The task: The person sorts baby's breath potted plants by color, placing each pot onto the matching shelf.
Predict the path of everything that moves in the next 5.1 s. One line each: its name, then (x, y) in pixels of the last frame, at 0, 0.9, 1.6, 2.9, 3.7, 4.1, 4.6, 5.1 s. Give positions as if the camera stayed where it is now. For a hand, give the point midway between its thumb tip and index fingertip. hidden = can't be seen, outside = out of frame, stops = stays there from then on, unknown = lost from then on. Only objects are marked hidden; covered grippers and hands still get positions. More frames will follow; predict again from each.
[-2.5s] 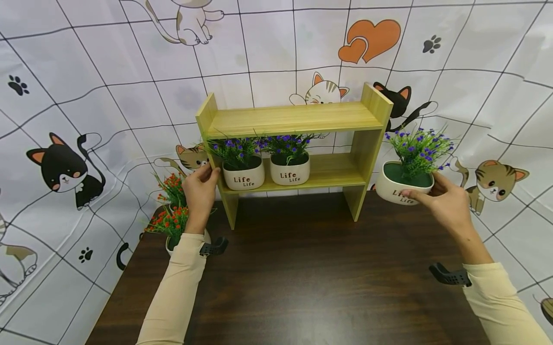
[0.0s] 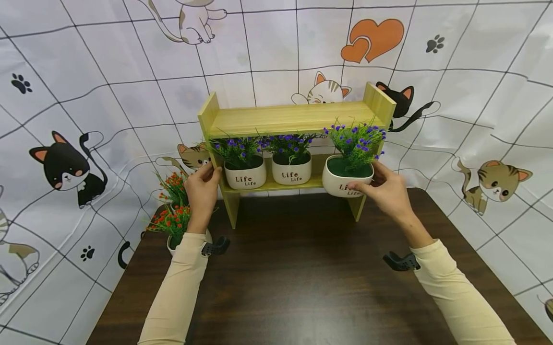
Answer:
white pot with purple flowers: (350, 167) (344, 162) (340, 160) stops
right hand: (353, 171) (348, 163) (345, 159) (352, 160) (373, 157) (366, 158) stops

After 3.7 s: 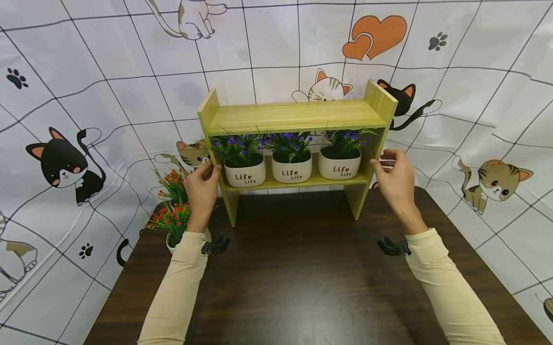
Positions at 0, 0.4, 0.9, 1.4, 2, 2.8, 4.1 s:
white pot with orange flowers: (175, 230) (175, 230) (175, 230) (175, 230) (175, 230) (175, 230) (190, 232)
left hand: (215, 161) (215, 161) (215, 161) (212, 164) (187, 177) (157, 226) (179, 238)

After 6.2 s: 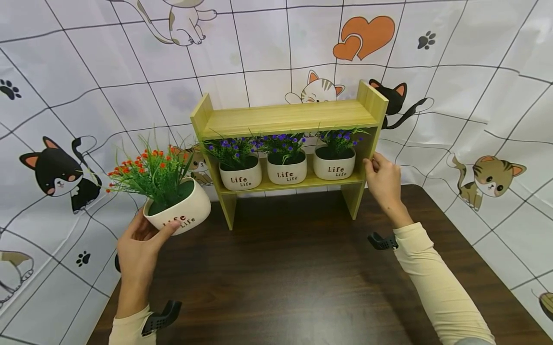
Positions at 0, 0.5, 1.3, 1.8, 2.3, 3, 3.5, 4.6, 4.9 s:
white pot with orange flowers: (171, 196) (191, 169) (232, 130) (256, 104) (282, 89) (306, 78) (309, 80) (313, 87) (313, 87)
left hand: (163, 210) (184, 185) (223, 149) (246, 123) (269, 105) (292, 93) (295, 92) (298, 99) (295, 95)

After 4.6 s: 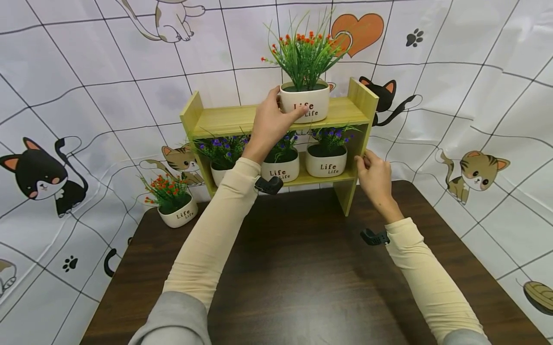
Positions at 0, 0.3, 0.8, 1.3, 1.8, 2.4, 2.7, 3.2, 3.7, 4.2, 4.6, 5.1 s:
left hand: (290, 97) (286, 93) (275, 92) (246, 96) (206, 112) (174, 142) (166, 158) (158, 182) (157, 201) (154, 212) (159, 213) (169, 211)

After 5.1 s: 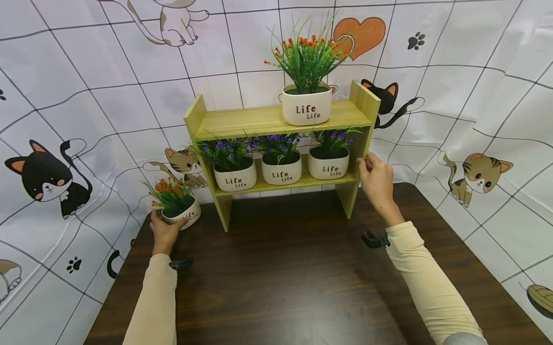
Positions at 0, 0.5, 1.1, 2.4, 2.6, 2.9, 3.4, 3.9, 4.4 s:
white pot with orange flowers: (178, 205) (179, 205) (180, 206) (168, 194) (164, 190) (159, 185) (152, 169) (146, 149) (135, 125)
left hand: (171, 212) (174, 214) (174, 213) (169, 197) (165, 193) (157, 188) (153, 173) (145, 155) (133, 138)

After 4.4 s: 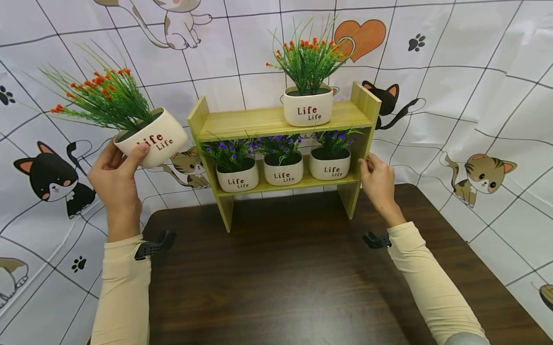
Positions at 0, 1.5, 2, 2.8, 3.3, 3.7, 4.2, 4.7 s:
white pot with orange flowers: (140, 124) (196, 78) (223, 77) (239, 92) stops
left hand: (137, 139) (187, 93) (214, 88) (231, 103) (222, 103) (225, 105) (222, 105) (209, 126)

